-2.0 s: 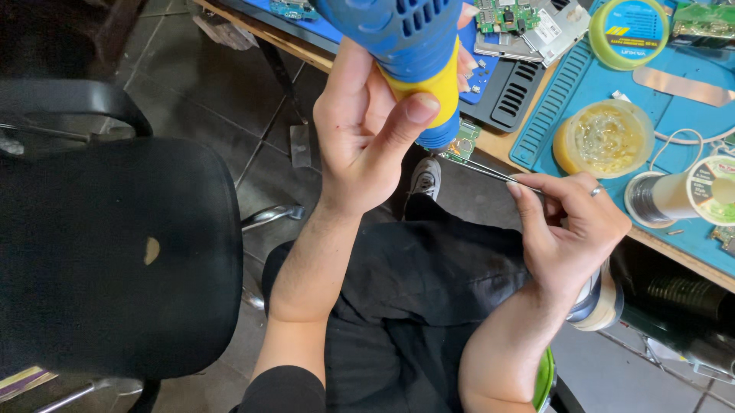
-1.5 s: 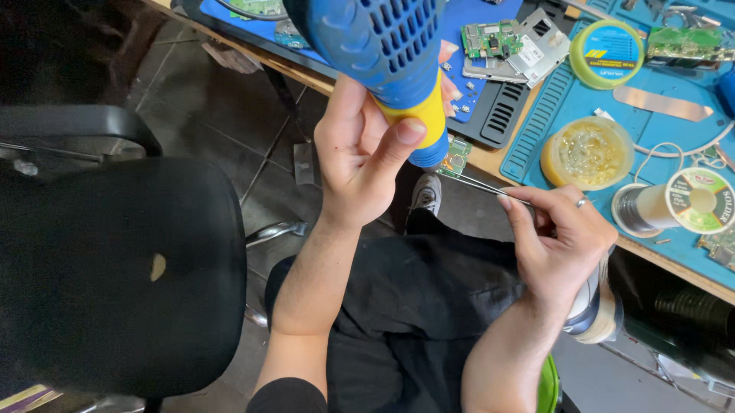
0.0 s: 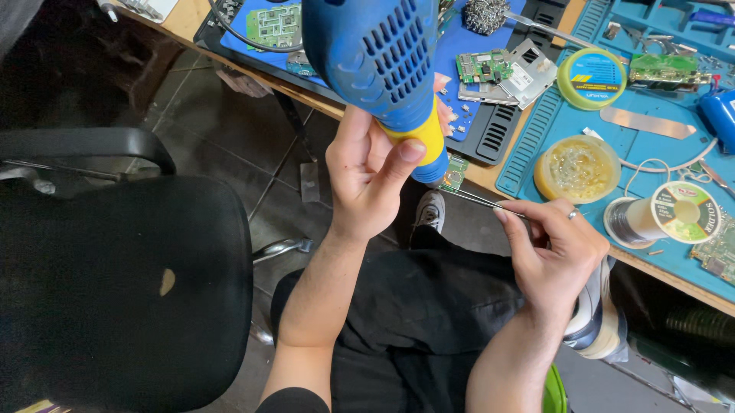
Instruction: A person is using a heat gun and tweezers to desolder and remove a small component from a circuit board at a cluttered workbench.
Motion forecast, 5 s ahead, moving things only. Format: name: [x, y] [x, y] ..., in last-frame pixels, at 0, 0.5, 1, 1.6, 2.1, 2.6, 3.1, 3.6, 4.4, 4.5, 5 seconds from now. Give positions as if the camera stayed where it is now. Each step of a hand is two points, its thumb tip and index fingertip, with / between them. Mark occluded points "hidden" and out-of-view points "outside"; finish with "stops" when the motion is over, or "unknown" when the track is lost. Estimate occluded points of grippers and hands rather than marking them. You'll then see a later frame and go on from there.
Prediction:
blue and yellow heat gun: [385, 69] [385, 72] [379, 69] [373, 69] [378, 71] [377, 70] [367, 66] stops
left hand: [418, 154]/[419, 96] [419, 155]/[418, 98] [415, 153]/[418, 98] [413, 152]/[418, 96] [415, 154]/[418, 95] [414, 153]/[411, 95] [408, 147]/[404, 88] stops

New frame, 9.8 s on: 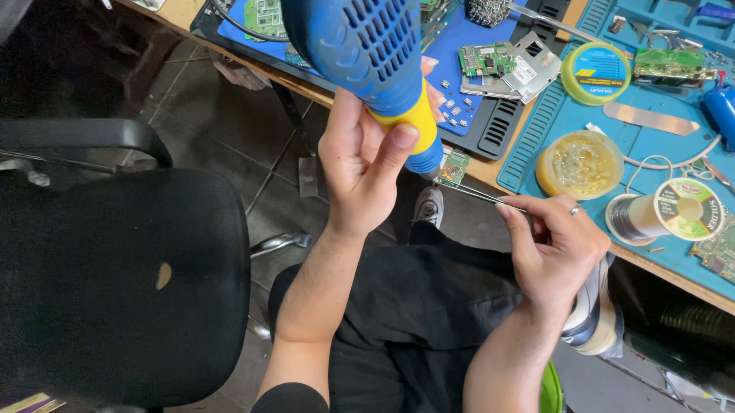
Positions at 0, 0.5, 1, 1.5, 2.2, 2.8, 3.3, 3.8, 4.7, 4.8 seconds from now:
blue and yellow heat gun: [370, 57] [377, 58] [376, 59] [371, 56] [376, 59] [379, 59] [374, 57] [368, 56] [356, 55] [355, 56]

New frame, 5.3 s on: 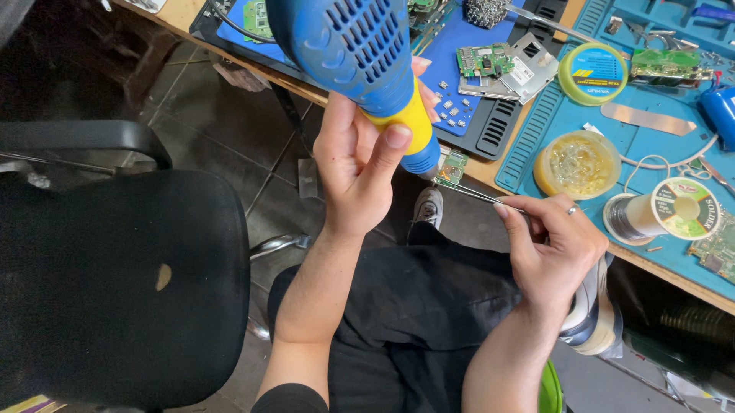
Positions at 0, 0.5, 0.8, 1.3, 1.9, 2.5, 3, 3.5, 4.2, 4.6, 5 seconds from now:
blue and yellow heat gun: [357, 57] [356, 56] [372, 59] [353, 59] [358, 57] [379, 60] [376, 58] [420, 53] [426, 47] [421, 44] [418, 49]
metal tweezers: [482, 196] [483, 196] [483, 196] [508, 192] [514, 183] [510, 180] [515, 184] [511, 186] stops
left hand: [404, 137]/[405, 84] [403, 136]/[403, 80] [412, 142]/[407, 81] [401, 141]/[406, 88] [401, 136]/[402, 81] [419, 143]/[414, 85] [424, 143]/[422, 86] [471, 152]/[467, 99] [468, 156]/[459, 90] [466, 156]/[458, 96] [461, 159]/[452, 90]
right hand: [504, 203]/[506, 208] [503, 204]/[505, 209] [503, 204]/[505, 209] [523, 201]/[528, 201] [533, 195]/[538, 194] stops

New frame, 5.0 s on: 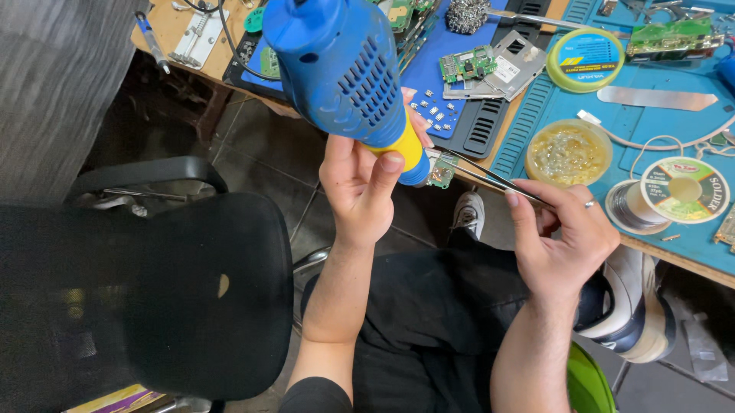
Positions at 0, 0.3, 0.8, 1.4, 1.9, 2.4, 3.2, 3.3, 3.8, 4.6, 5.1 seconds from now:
blue and yellow heat gun: [348, 78] [347, 80] [346, 79] [343, 78] [341, 76] stops

